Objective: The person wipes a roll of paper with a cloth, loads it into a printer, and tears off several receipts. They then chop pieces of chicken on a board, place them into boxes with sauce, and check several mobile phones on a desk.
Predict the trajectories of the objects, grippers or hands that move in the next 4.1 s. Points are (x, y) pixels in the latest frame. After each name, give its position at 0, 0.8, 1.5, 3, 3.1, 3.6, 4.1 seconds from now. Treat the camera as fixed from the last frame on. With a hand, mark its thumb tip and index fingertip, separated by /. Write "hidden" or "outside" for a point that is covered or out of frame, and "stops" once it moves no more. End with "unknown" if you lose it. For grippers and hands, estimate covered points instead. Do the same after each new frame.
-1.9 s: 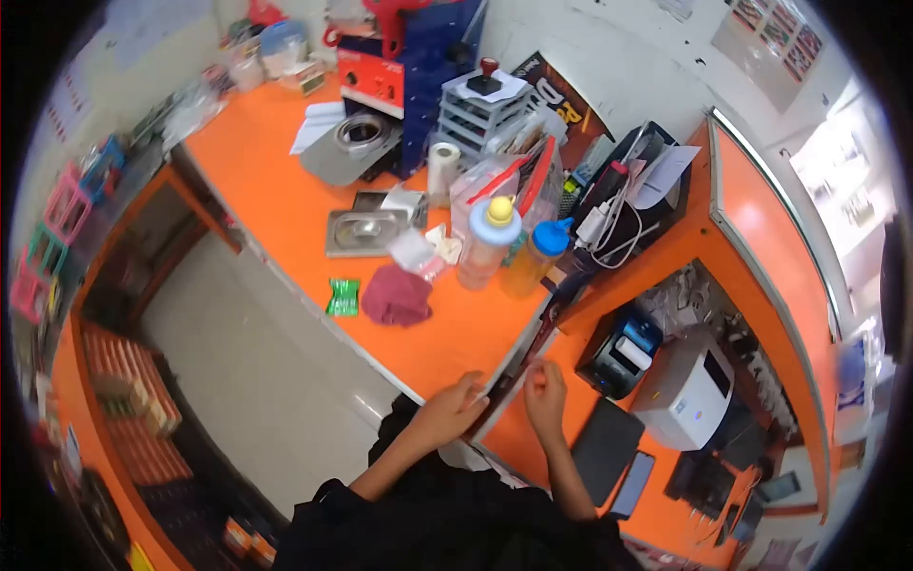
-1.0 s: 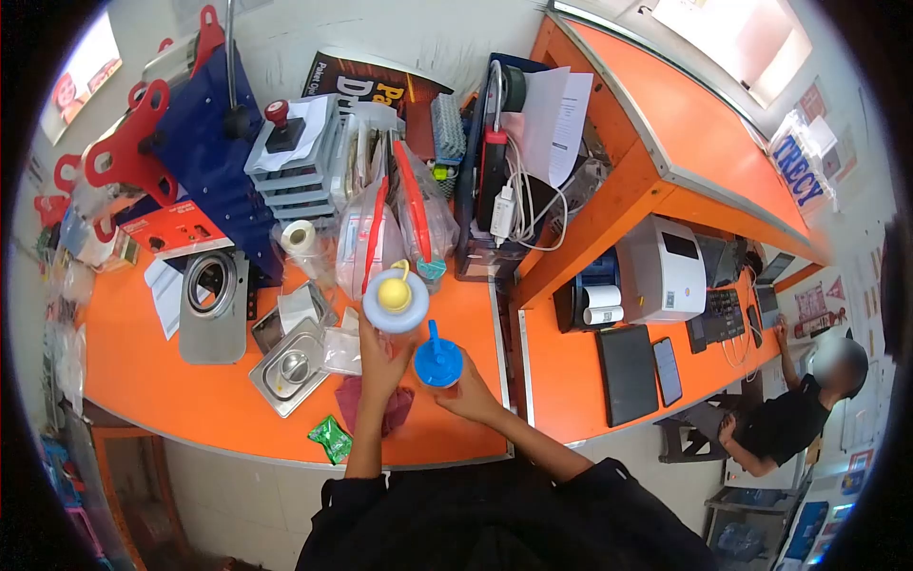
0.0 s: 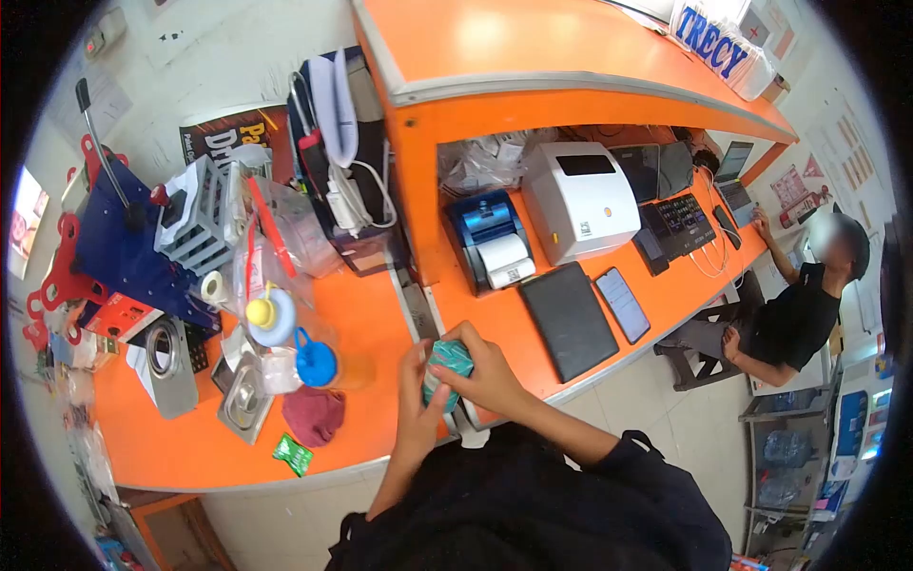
white thermal paper roll: (447, 374) (578, 367) (563, 326) (592, 379) (596, 383) (599, 338) (551, 341)
teal and white wrapper: (448, 370) (579, 366) (565, 322) (594, 377) (598, 381) (601, 340) (551, 341)
left hand: (424, 378)/(401, 352) (549, 383)/(545, 353) (551, 344)/(530, 315) (597, 408)/(574, 372) (598, 410)/(577, 376) (590, 361)/(574, 326) (543, 334)/(489, 319)
right hand: (435, 367)/(447, 341) (591, 381)/(579, 352) (571, 303)/(572, 300) (590, 362)/(592, 361) (590, 365)/(591, 368) (596, 336)/(601, 334) (562, 341)/(570, 350)

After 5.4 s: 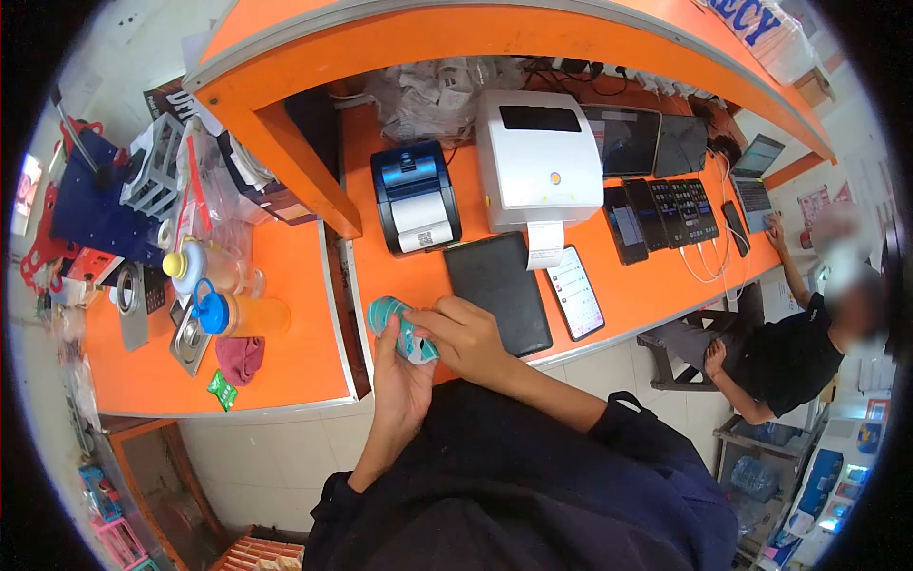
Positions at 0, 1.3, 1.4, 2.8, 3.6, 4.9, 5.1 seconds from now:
white thermal paper roll: (402, 330) (407, 325) (408, 321) (445, 321) (471, 327) (545, 338) (531, 330)
teal and white wrapper: (399, 327) (404, 320) (401, 312) (443, 301) (477, 313) (569, 344) (557, 335)
left hand: (390, 317)/(401, 305) (372, 317)/(397, 299) (405, 320)/(390, 297) (447, 330)/(434, 292) (468, 356)/(441, 295) (517, 350)/(504, 307) (514, 340)/(494, 298)
right hand: (413, 332)/(413, 310) (423, 326)/(425, 318) (433, 325)/(430, 318) (510, 260)/(504, 239) (476, 334)/(488, 280) (545, 371)/(559, 319) (536, 349)/(546, 315)

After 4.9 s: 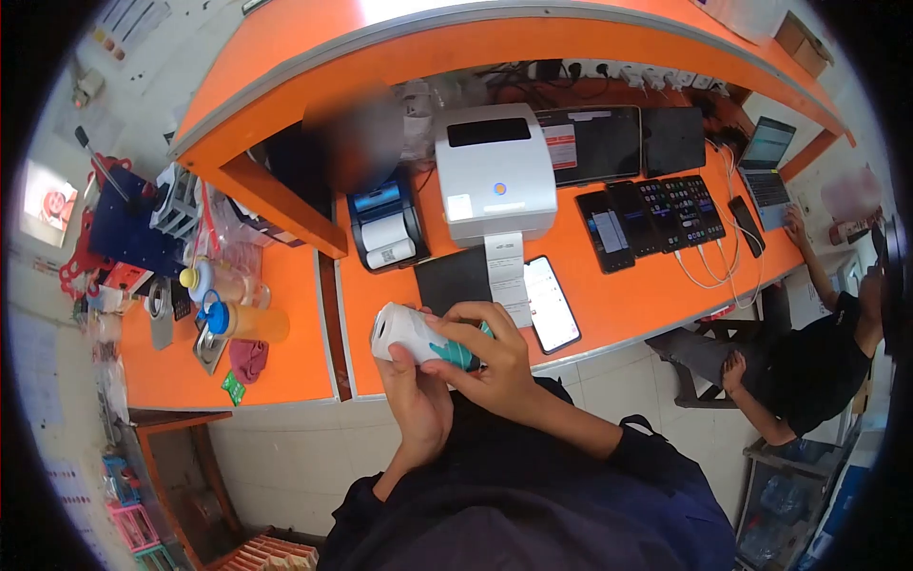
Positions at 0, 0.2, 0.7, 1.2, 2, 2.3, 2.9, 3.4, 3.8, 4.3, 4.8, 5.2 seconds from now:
white thermal paper roll: (424, 340) (410, 331) (364, 306) (367, 310) (381, 317) (380, 316) (390, 321) (375, 316) (378, 319) (389, 298) (390, 313) (363, 323)
teal and white wrapper: (452, 348) (428, 337) (350, 298) (347, 290) (376, 307) (361, 307) (358, 315) (346, 314) (360, 298) (373, 297) (403, 284) (386, 282)
left hand: (384, 347)/(396, 311) (380, 338)/(386, 303) (339, 323)/(359, 279) (372, 308)/(359, 281) (337, 320)/(360, 287) (342, 316)/(364, 283) (344, 299)/(384, 284) (362, 309)/(367, 285) (380, 312)/(364, 287) (385, 288)/(373, 264) (360, 302)/(374, 275) (327, 326)/(337, 283)
right hand: (424, 371)/(434, 322) (420, 350)/(425, 318) (370, 331)/(368, 272) (396, 290)/(385, 282) (441, 256)/(438, 263) (402, 315)/(402, 277) (406, 306)/(406, 297) (395, 317)/(401, 302) (421, 284)/(421, 290) (431, 296)/(437, 298) (456, 248)/(444, 248) (413, 298)/(419, 297)

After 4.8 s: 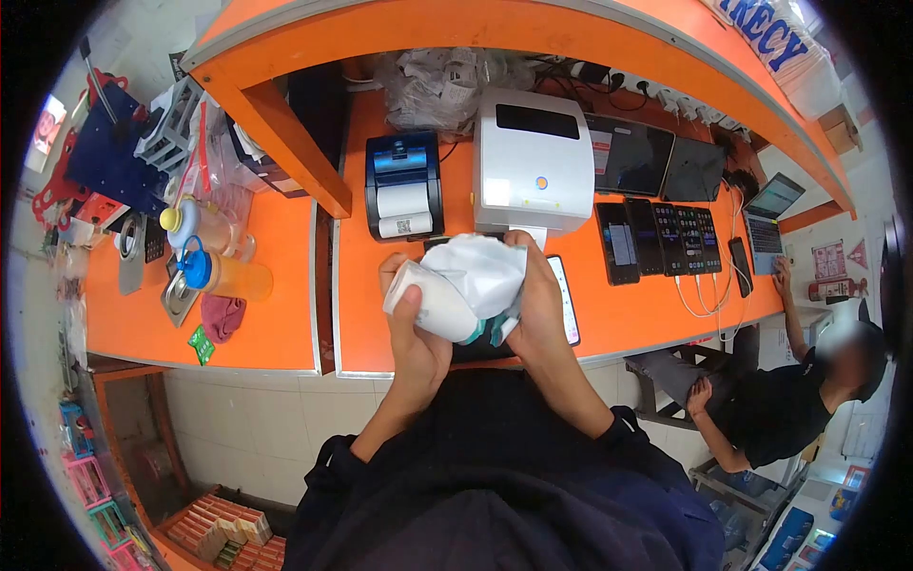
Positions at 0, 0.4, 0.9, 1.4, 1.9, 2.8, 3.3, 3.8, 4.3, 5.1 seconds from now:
white thermal paper roll: (432, 303) (396, 308) (325, 294) (328, 326) (327, 277) (372, 297) (371, 293) (404, 294) (405, 317) (371, 317)
teal and white wrapper: (479, 280) (462, 277) (477, 275) hidden hidden (431, 70) stops
left hand: (404, 286)/(413, 254) (355, 308)/(366, 256) (271, 289)/(294, 256) (288, 318)/(309, 301) (300, 288)/(310, 249) (342, 339)/(340, 255) (345, 332)/(343, 265) (375, 298)/(397, 256) (373, 302)/(418, 275) (335, 307)/(389, 281)
right hand: (512, 242)/(497, 238) (454, 287)/(454, 284) (492, 250)/(494, 217) (456, 40)/(460, 43) (467, 46)/(475, 41) (411, 331)/(409, 272) (420, 313)/(414, 276) (447, 280)/(455, 282) (420, 287)/(405, 260) (422, 313)/(415, 309)

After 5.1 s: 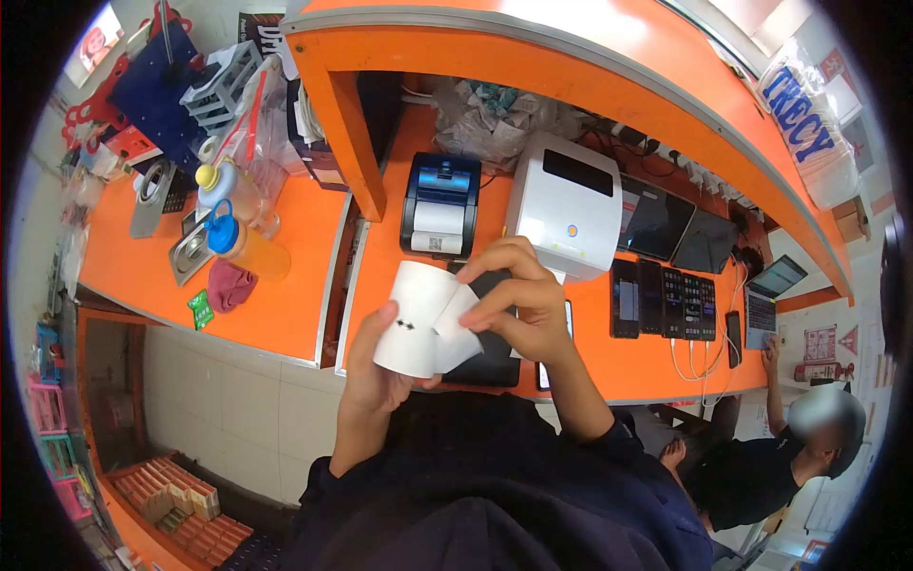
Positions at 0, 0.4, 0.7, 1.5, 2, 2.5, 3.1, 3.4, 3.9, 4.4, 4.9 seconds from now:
white thermal paper roll: (417, 320) (422, 308) (420, 307) (422, 289) (374, 256) (393, 271) (393, 348) (392, 355) (402, 330) (396, 337) (396, 337)
long receipt with QR code: (437, 228) (437, 228) (437, 228) (437, 228) (437, 228) (437, 228) (437, 228) (437, 228) (439, 232) (474, 218) (442, 224)
left hand: (384, 303)/(434, 291) (398, 301)/(419, 269) (383, 292)/(435, 275) (422, 301)/(406, 269) (365, 259)/(355, 243) (395, 265)/(381, 244) (394, 331)/(402, 322) (407, 344)/(391, 332) (407, 328)/(386, 297) (443, 220)/(431, 198) (392, 227)/(429, 231)
right hand: (468, 326)/(463, 320) (453, 325)/(470, 273) (466, 295)/(477, 286) (451, 328)/(455, 322) (512, 116)/(520, 103) (442, 223)/(447, 174) (444, 282)/(448, 285) (454, 252)/(468, 250) (456, 216)/(462, 227) (490, 215)/(498, 208) (447, 293)/(432, 294)

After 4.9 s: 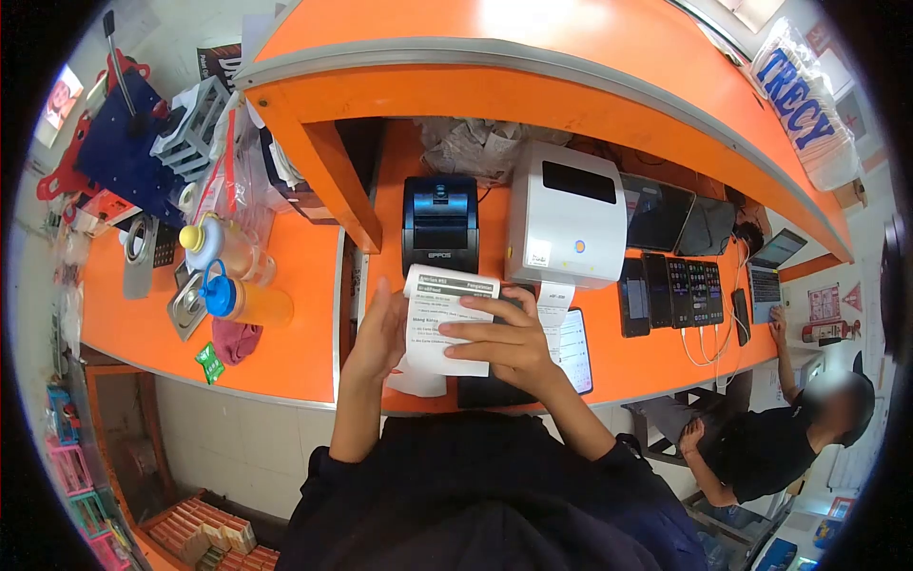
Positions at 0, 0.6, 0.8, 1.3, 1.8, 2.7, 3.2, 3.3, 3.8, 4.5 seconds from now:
long receipt with QR code: (451, 273) (453, 312) (496, 338) (531, 342) (531, 331) (547, 365) (523, 414) (532, 420) (661, 399) outside
short printed receipt: (449, 327) (448, 400) (461, 420) (451, 444) (443, 444) (468, 405) (456, 432) (455, 429) (459, 360) (351, 214)
left hand: (400, 285)/(438, 278) (445, 315)/(394, 249) (477, 347)/(457, 277) (496, 397)/(460, 305) (476, 394)/(470, 369) (459, 370)/(462, 367) (486, 381)/(471, 385) (484, 373)/(473, 377) (472, 370)/(471, 357) (395, 286)/(336, 182)
right hand: (467, 347)/(453, 351) (484, 412)/(467, 421) (502, 370)/(491, 336) (577, 266)/(563, 248) (583, 251)/(568, 233) (569, 293)/(591, 258) (493, 396)/(501, 388) (498, 401)/(508, 385) (624, 361)/(619, 326) outside

